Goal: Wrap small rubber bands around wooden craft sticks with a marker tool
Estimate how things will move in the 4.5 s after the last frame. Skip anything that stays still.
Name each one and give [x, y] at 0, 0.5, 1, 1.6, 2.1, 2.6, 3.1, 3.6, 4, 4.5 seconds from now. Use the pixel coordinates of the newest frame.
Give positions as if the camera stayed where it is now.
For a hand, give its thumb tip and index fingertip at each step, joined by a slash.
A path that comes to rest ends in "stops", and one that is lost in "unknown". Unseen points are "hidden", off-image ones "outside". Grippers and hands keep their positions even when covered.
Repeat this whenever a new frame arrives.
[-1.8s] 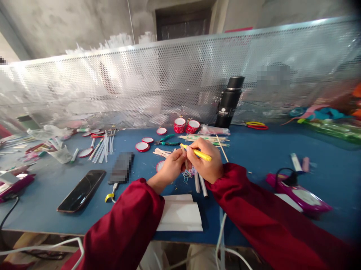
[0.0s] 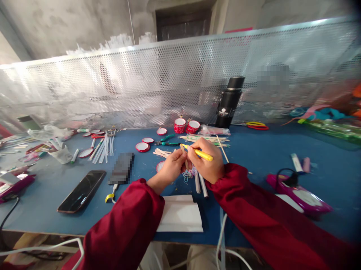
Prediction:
wooden craft stick: [184, 153] [184, 153] [184, 153] [184, 153] [185, 155] [178, 150] [180, 152] [178, 150] stops
left hand: [191, 150]/[189, 160] [191, 150]/[188, 160] [192, 150]/[188, 161] [191, 151]/[189, 160] [188, 150]/[190, 158] [185, 147]/[183, 156] stops
right hand: [190, 146]/[193, 152] [190, 147]/[193, 153] [190, 147]/[193, 153] [190, 146]/[193, 152] [191, 144]/[190, 144] [186, 148]/[184, 146] [189, 147]/[187, 144] [188, 148]/[185, 148] stops

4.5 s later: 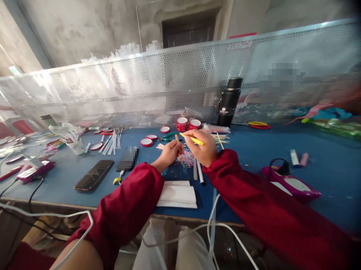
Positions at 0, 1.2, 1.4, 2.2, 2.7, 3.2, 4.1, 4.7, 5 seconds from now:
right hand: [186, 137]/[183, 137] [185, 139]/[186, 142] [185, 139]/[187, 142] stops

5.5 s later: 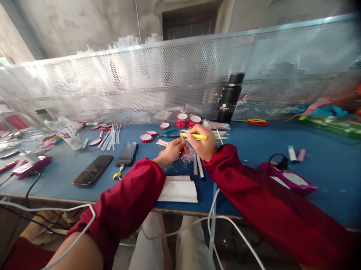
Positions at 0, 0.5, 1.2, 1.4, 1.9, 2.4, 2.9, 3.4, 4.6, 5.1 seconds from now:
wooden craft stick: [183, 141] [183, 141] [178, 140] [179, 138] [179, 139] [174, 136] [175, 137] [176, 136] [179, 138] [182, 139]
left hand: [189, 138]/[187, 148] [189, 138]/[186, 148] [185, 138]/[183, 147] [186, 138]/[185, 147] [184, 136]/[185, 144] [180, 134]/[182, 142] [181, 134]/[182, 143] [182, 134]/[183, 143] [186, 136]/[187, 147] [188, 136]/[188, 147]

